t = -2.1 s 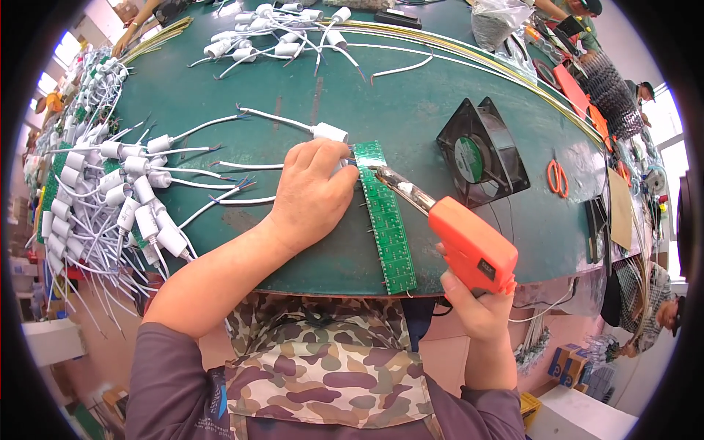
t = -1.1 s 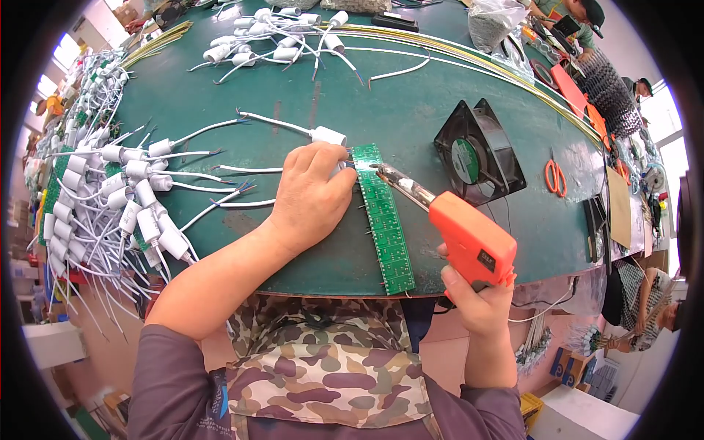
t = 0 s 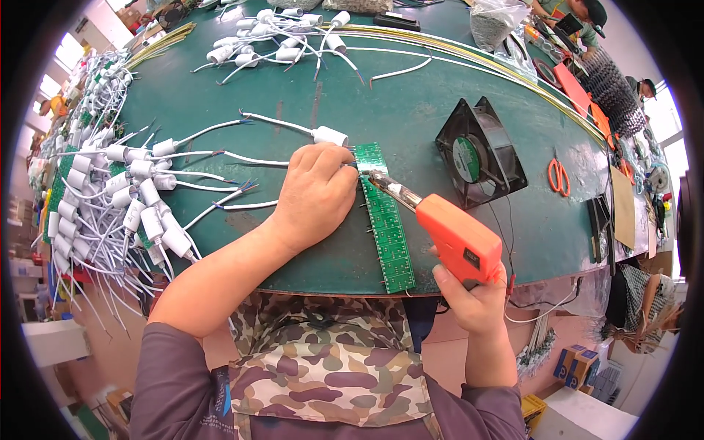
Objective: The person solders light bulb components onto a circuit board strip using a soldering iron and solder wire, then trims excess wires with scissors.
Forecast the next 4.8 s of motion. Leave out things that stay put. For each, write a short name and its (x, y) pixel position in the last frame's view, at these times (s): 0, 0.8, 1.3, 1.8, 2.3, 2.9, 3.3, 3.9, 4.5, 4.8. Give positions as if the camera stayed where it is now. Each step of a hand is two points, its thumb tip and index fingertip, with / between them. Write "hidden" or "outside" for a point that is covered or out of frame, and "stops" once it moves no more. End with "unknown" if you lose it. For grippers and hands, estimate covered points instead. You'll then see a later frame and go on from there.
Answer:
orange soldering gun: (453, 231) (447, 234) (480, 240) (495, 253) (502, 260) (516, 267) (507, 262) (504, 265) (522, 242) (485, 202)
white lamp socket with cable: hidden hidden hidden (335, 180) (353, 180) (357, 149) stops
white lamp socket with cable: hidden hidden hidden hidden hidden hidden (244, 59) (234, 104) (335, 160) (387, 245)
left hand: (349, 184)/(349, 177) (349, 184)/(350, 177) (351, 182)/(353, 175) (323, 196)/(319, 173) (326, 182)/(331, 172) (295, 74)/(301, 67) (249, 75)/(245, 74) (206, 119)/(211, 105) (328, 170)/(341, 138) (388, 268)/(400, 230)
right hand: (439, 272)/(445, 237) (434, 274)/(441, 246) (456, 284)/(471, 243) (465, 291)/(481, 255) (472, 296)/(492, 259) (482, 294)/(500, 264) (476, 293)/(492, 261) (473, 297)/(489, 266) (487, 281)/(481, 246) (430, 248)/(447, 212)

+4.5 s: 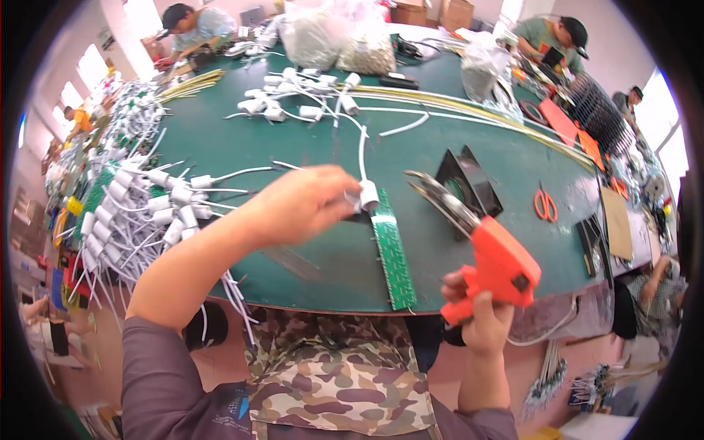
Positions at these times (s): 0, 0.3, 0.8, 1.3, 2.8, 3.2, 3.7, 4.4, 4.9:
orange soldering gun: (500, 256) (466, 227) (449, 232) (428, 249) (463, 266) (450, 278) (447, 281) (463, 279) (460, 283)
white lamp socket with cable: (350, 202) (390, 266) (382, 264) (374, 267) (352, 225) (352, 227) (353, 227) (353, 227) hidden
left hand: (344, 210)/(354, 186) (392, 285)/(401, 255) (393, 280)/(399, 255) (394, 272)/(396, 259) (359, 232)/(364, 225) stops
right hand: (474, 290)/(467, 265) (425, 267)/(436, 239) (409, 268)/(424, 243) (396, 275)/(427, 238) (443, 303)/(451, 267) (436, 312)/(441, 281) (431, 313)/(440, 286) (447, 313)/(454, 283) (445, 317)/(453, 284)

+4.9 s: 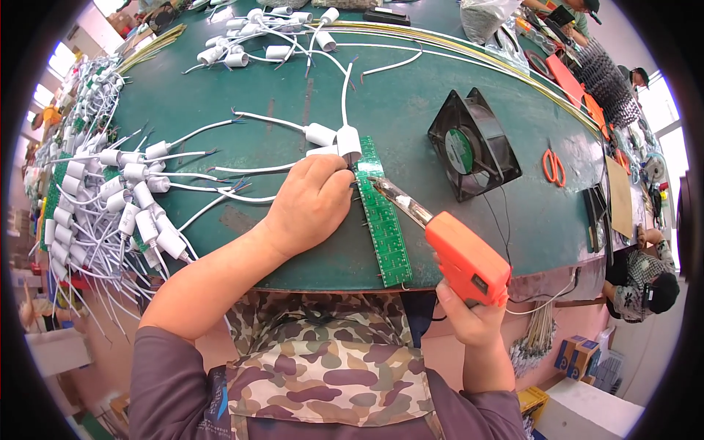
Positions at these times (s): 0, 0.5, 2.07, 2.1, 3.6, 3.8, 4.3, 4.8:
orange soldering gun: (463, 252) (460, 250) (477, 245) (477, 244) (494, 253) (494, 252) (489, 252) (492, 264)
white lamp socket with cable: hidden hidden hidden hidden hidden (240, 63) (251, 88) (252, 99)
left hand: (342, 189)/(346, 181) (345, 190)/(346, 183) (344, 189)/(344, 184) (344, 189)/(344, 185) (239, 50)/(227, 52) (237, 58)/(235, 65) (195, 135)/(194, 133) (257, 111)/(253, 90)
right hand: (444, 290)/(456, 254) (439, 287)/(452, 255) (449, 287)/(462, 253) (451, 287)/(465, 252) (462, 291)/(481, 253) (466, 286)/(486, 250) (457, 291)/(476, 253) (463, 297)/(478, 262)

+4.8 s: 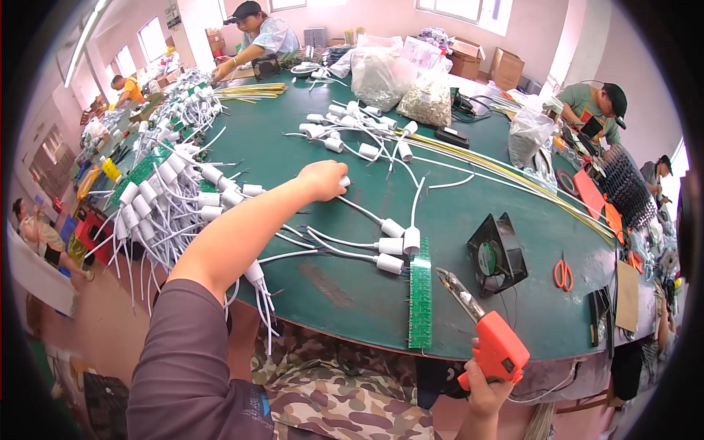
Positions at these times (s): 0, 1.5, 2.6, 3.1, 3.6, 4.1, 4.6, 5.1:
orange soldering gun: (498, 343) (485, 291) (483, 308) (489, 329) (467, 339) (463, 342) (481, 344) (480, 344)
white lamp socket with cable: (342, 181) (406, 309) (387, 282) (393, 270) (394, 270) (395, 270) (394, 271) hidden
left hand: (344, 193)/(343, 175) (402, 327)/(425, 304) (392, 297)/(397, 291) (397, 281)/(402, 276) unknown
right hand: (472, 367)/(488, 341) (440, 321)/(453, 299) (444, 336)/(459, 311) (462, 359)/(476, 329) (448, 364)/(459, 342) (443, 365)/(463, 338) (459, 369)/(472, 345) (456, 370)/(471, 345)

